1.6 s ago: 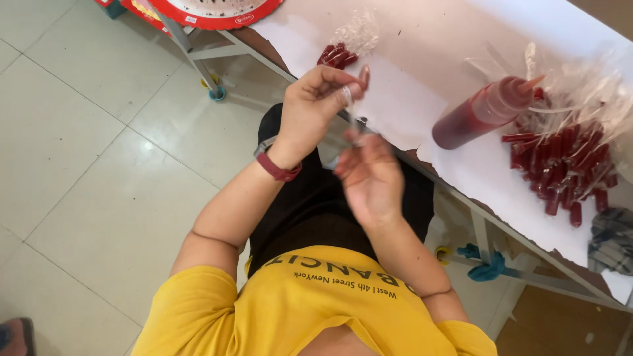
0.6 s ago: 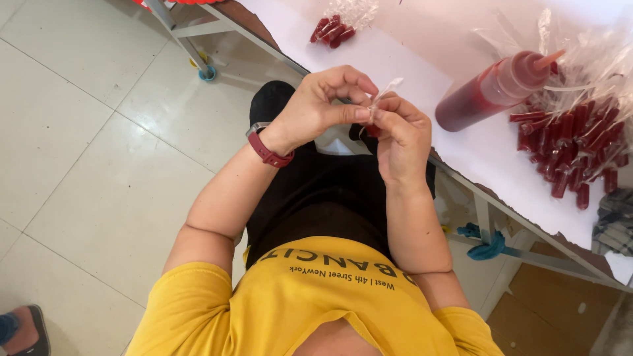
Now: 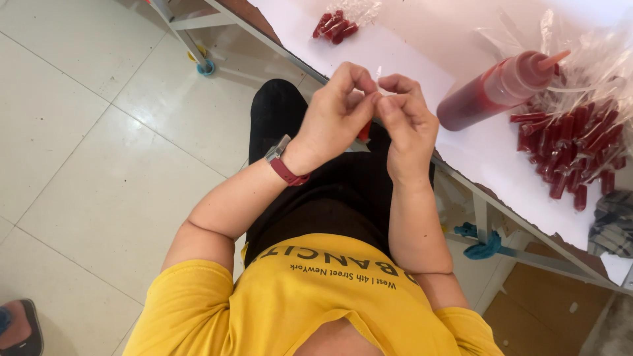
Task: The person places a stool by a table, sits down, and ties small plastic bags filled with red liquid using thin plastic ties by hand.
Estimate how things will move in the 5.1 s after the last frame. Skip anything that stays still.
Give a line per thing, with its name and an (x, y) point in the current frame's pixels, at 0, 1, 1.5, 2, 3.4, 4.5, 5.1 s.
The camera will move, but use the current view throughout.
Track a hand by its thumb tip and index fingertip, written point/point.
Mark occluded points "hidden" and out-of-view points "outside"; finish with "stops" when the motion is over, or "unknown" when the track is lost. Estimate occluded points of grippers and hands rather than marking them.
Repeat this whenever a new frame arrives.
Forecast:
small plastic bag of red liquid: (366, 127) (444, 192) outside hidden hidden hidden hidden
small plastic bag of red liquid: hidden hidden hidden (357, 37) (377, 156) (368, 104) (370, 121)
left hand: (373, 100)/(367, 93) (424, 192)/(433, 174) (356, 74)/(358, 41) (323, 52)/(323, 26) (390, 135)/(399, 146) (364, 88)/(367, 96) (372, 107)/(375, 107)
right hand: (385, 103)/(378, 104) (581, 159)/(574, 160) outside (372, 10)/(381, 28) (432, 73)/(421, 85) (379, 108)/(371, 91) (389, 112)/(369, 111)

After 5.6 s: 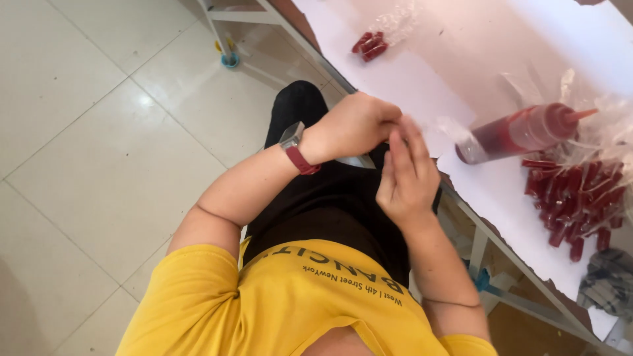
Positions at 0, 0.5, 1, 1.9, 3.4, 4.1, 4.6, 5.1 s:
small plastic bag of red liquid: (404, 129) (409, 171) (390, 133) (394, 117) (413, 148) (382, 158) (403, 118) (400, 133)
left hand: (401, 126)/(401, 126) (414, 146)/(414, 149) (388, 128)/(393, 128) (400, 101)/(406, 106) (415, 148)/(405, 134) (402, 116)/(408, 112) (402, 100)/(408, 92) (403, 109)/(400, 99)
right hand: (397, 141)/(407, 125) (395, 136)/(401, 139) (471, 140)/(480, 142) (411, 109)/(417, 111) (559, 115)/(539, 133) (423, 125)/(407, 113) (401, 115)/(409, 112) (411, 118)/(415, 112)

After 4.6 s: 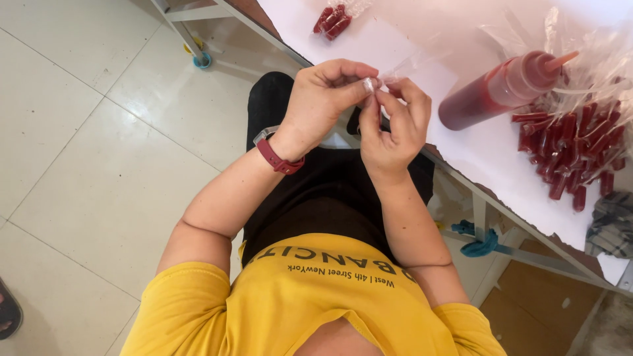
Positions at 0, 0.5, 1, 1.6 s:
small plastic bag of red liquid: (373, 101) (372, 118) (378, 111) (403, 127)
left hand: (368, 82)/(374, 72) (370, 91)/(366, 81) (374, 97)/(374, 98) (396, 129)/(399, 123)
right hand: (370, 97)/(378, 94) (381, 100)/(384, 93) (393, 104)/(388, 102) (441, 119)/(433, 116)

